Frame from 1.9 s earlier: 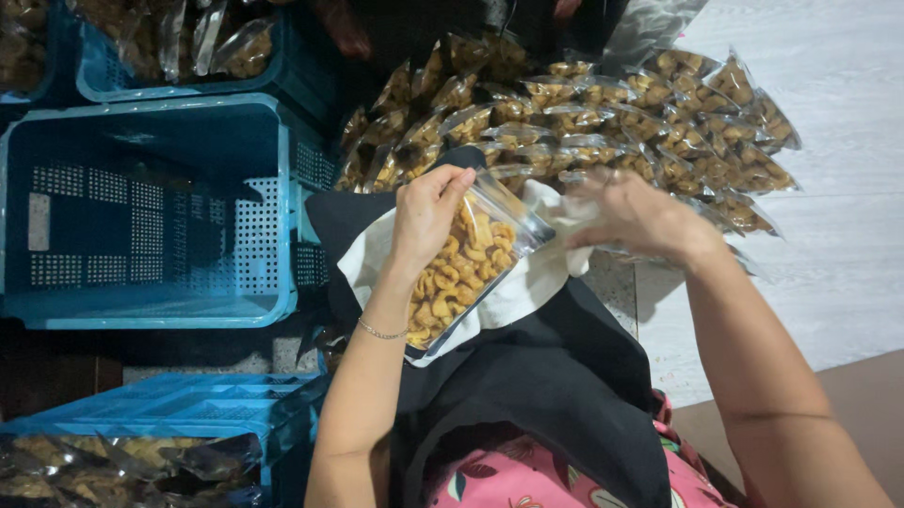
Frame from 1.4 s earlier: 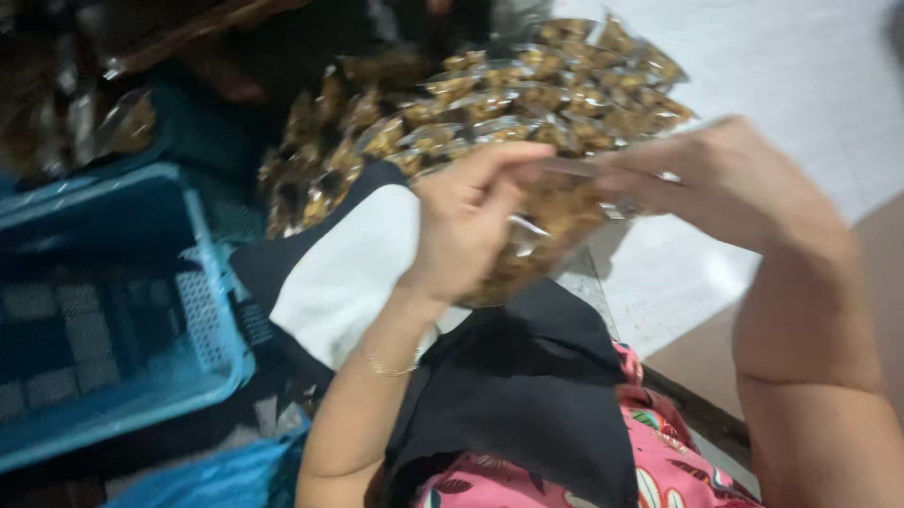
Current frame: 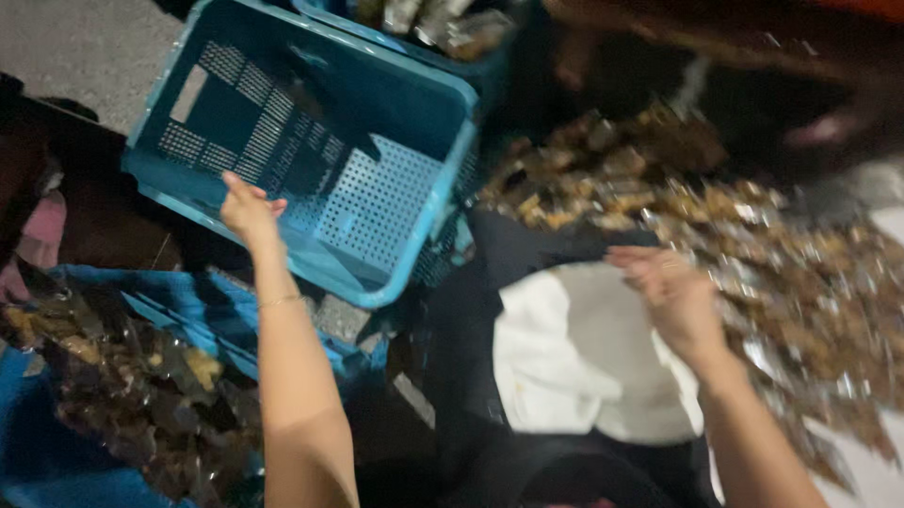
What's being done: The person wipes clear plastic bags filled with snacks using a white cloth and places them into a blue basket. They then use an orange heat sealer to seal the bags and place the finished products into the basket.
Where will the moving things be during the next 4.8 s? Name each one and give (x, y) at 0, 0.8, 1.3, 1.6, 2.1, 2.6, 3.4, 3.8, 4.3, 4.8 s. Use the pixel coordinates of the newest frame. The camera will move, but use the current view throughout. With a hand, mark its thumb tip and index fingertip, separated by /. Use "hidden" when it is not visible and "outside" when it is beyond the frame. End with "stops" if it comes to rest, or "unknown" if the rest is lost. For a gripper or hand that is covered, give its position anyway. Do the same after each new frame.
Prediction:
clear snack bag with silver back: hidden (283, 108) (270, 138) (513, 263) (607, 330) (612, 343) (634, 326) (576, 389) (667, 331) (617, 434)
white cloth: (593, 350) (593, 350) (593, 350) (573, 352) (810, 414) (675, 380) (770, 440) (676, 351) (706, 373) (666, 338)
left hand: (230, 172)/(257, 187) (268, 70)/(266, 87) (226, 180)/(235, 170) (385, 282)/(405, 270) (525, 325)/(537, 307) (567, 340)/(573, 331) (567, 324)/(573, 314) (568, 354)/(578, 335) (579, 380)/(580, 362) (581, 438)/(601, 421)
right hand: (639, 269)/(625, 268) (527, 272)/(521, 263) (664, 347)/(659, 340) (655, 329)/(615, 332) (881, 418)/(878, 380) (694, 329)/(713, 296) outside/(852, 412) (606, 369)/(613, 324) (855, 346)/(831, 323) (617, 390)/(615, 340)

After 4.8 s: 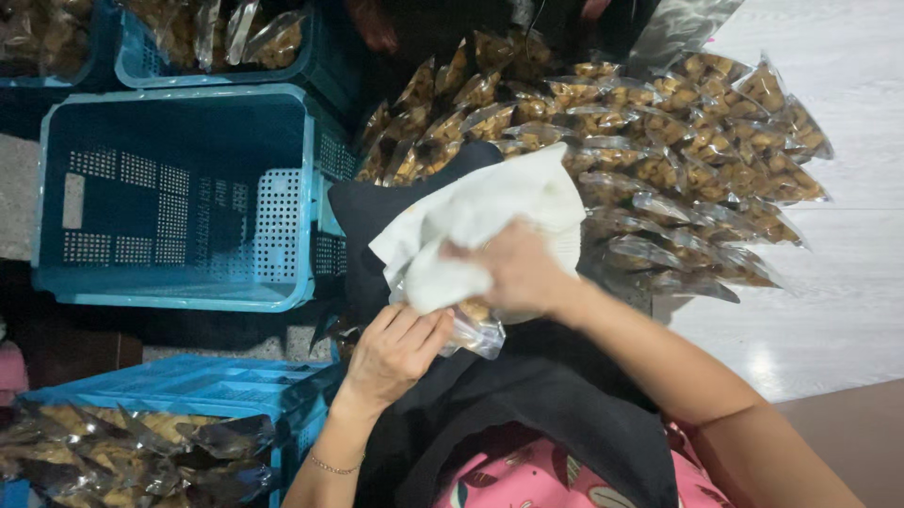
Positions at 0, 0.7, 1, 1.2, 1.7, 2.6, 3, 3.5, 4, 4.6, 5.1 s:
clear snack bag with silver back: (463, 319) (452, 338) (471, 251) (474, 241) (459, 273) (463, 277) (472, 276) (461, 286) (467, 281) stops
white cloth: (483, 226) (483, 237) (516, 279) (519, 286) (552, 232) (532, 273) (583, 253) (514, 259) (519, 272) (536, 278) (553, 281)
left hand: (437, 336)/(445, 314) (422, 325)/(430, 303) (390, 297)/(393, 271) (416, 291)/(384, 260) (471, 193)/(474, 185) (466, 203)/(464, 196) (513, 209)/(490, 207) (502, 219)/(494, 184) (476, 212)/(476, 204) (473, 203)/(469, 202) (480, 208)/(476, 208)
right hand: (473, 287)/(450, 248) (467, 308)/(432, 263) (534, 185)/(525, 198) (554, 188)/(541, 201) (573, 222)/(552, 196) (578, 273)/(565, 260) (676, 204)/(640, 193) (520, 255)/(519, 226) (498, 231)/(508, 208) (508, 244)/(513, 238) (558, 272)/(585, 270)

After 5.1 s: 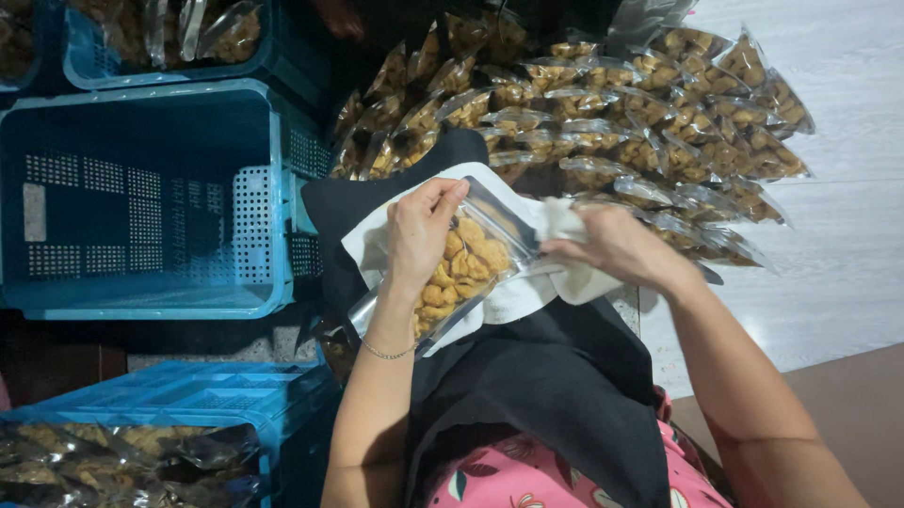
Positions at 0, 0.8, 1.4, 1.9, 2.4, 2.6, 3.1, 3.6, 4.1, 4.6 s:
clear snack bag with silver back: (460, 264) (415, 268) (145, 285) (549, 120) (625, 274) (591, 236) hidden hidden hidden hidden
white cloth: (544, 261) (433, 267) stops
empty blue plastic basket: (148, 200) (148, 200) (148, 200) (148, 200) (148, 200) (148, 200) (148, 200) (148, 200) (195, 244) (196, 255)
left hand: (464, 187)/(461, 188) (404, 197)/(409, 183) (92, 277)/(68, 259) (246, 206)/(241, 184) (255, 188)/(249, 171) (236, 196)/(232, 181) (122, 273)/(135, 255) (121, 299)/(104, 302) (178, 339)/(138, 370) (172, 351)/(151, 363)
right hand: (548, 252)/(576, 249) (481, 232)/(466, 232) (177, 234)/(125, 224) (641, 125)/(603, 94) (665, 274)/(650, 255) (612, 257)/(606, 234) (528, 199)/(521, 176) (78, 203)/(119, 220) (63, 192)/(107, 204) (171, 161)/(174, 142)

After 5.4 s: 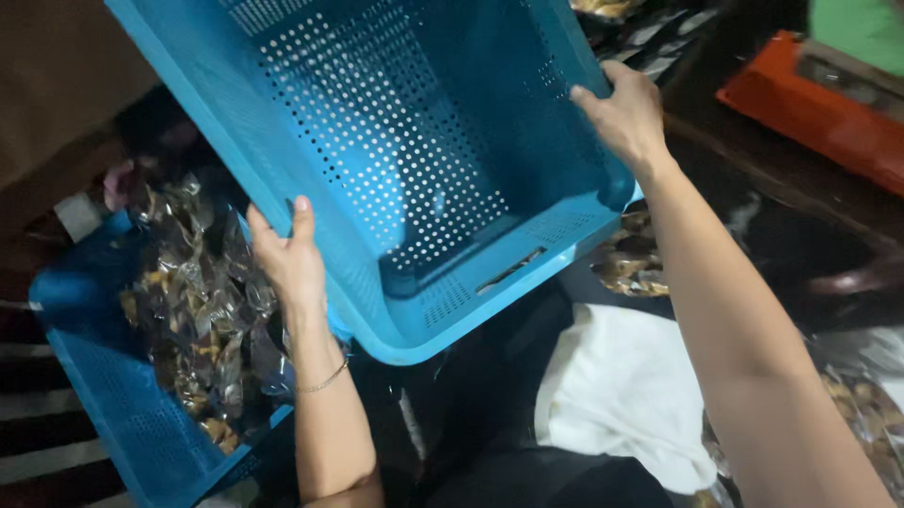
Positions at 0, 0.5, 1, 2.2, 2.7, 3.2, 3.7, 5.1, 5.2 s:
empty blue plastic basket: (388, 141) (523, 104) outside outside outside outside outside outside outside
left hand: (305, 203)/(274, 188) (397, 208)/(351, 163) (825, 382)/(802, 295) outside outside outside outside outside (889, 466)/(885, 437)
right hand: (573, 86)/(584, 80) outside/(896, 144) outside outside outside outside outside outside outside

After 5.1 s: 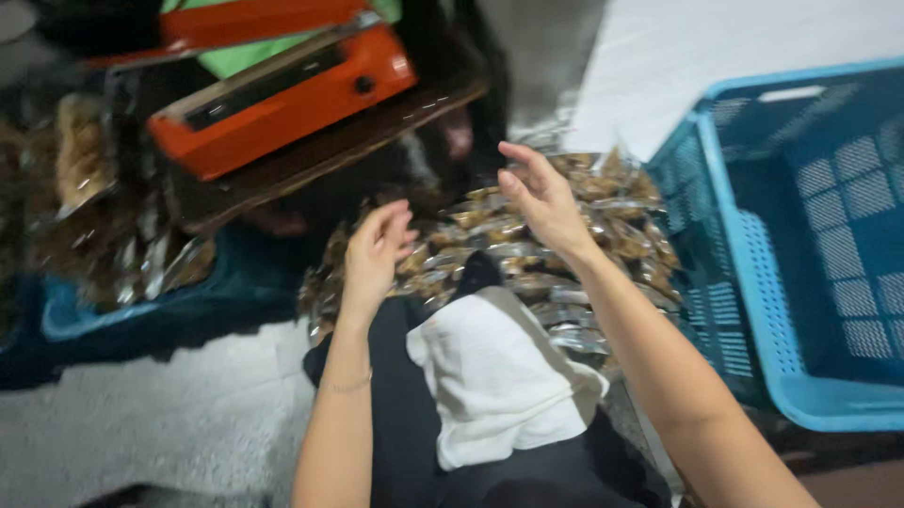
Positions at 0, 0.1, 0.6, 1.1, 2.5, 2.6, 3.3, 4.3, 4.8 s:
clear snack bag with silver back: hidden hidden hidden hidden hidden hidden hidden (340, 492) (304, 469)
left hand: (401, 224)/(405, 210) (380, 282)/(372, 264) (288, 358)/(289, 358) (217, 282)/(204, 257) (254, 177)/(196, 138) (254, 182)/(193, 140) (335, 449)/(300, 429) outside/(333, 499) (254, 506)/(253, 479)
right hand: (503, 181)/(503, 150) (474, 180)/(473, 149) (424, 169)/(421, 149) (405, 165)/(392, 145) (402, 35)/(400, 13) (398, 37)/(398, 12) (290, 110)/(286, 93) (318, 135)/(311, 127) (308, 128)/(300, 123)

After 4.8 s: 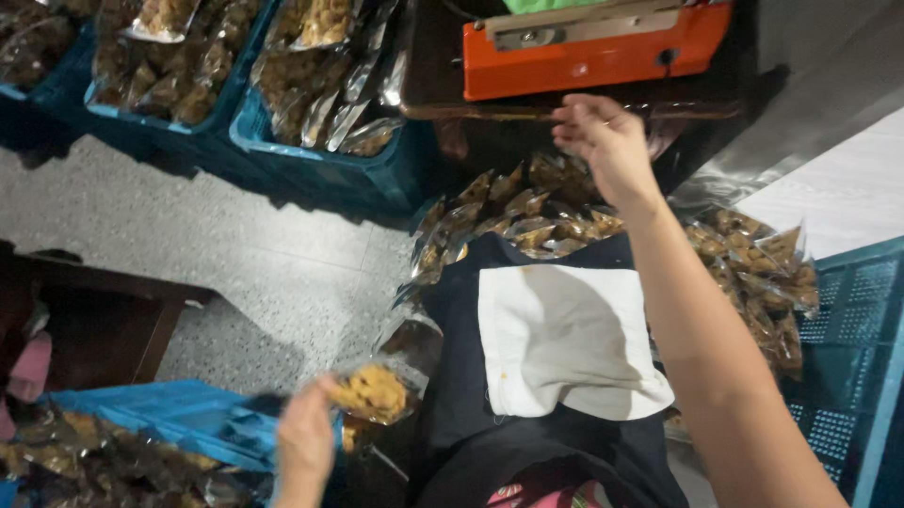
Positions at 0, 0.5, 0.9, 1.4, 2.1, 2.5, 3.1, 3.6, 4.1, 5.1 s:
orange heat sealer: (593, 45) (593, 45) (593, 45) (589, 40) (598, 20) (592, 19) (588, 22) (589, 24) (589, 26) outside
clear snack bag with silver back: (373, 392) (552, 147) (572, 134) (565, 115) (579, 95) (580, 92) (578, 94) (580, 95) (581, 95) (562, 145)
left hand: (320, 399)/(329, 375) (487, 53)/(500, 47) outside outside outside outside outside outside outside outside
right hand: (581, 107)/(567, 98) (564, 170)/(545, 105) (597, 101)/(564, 119) (598, 76)/(560, 99) (611, 46)/(569, 69) (613, 40)/(568, 60) (610, 42)/(569, 68) (612, 42)/(572, 68) (611, 45)/(574, 73) (579, 138)/(574, 89)

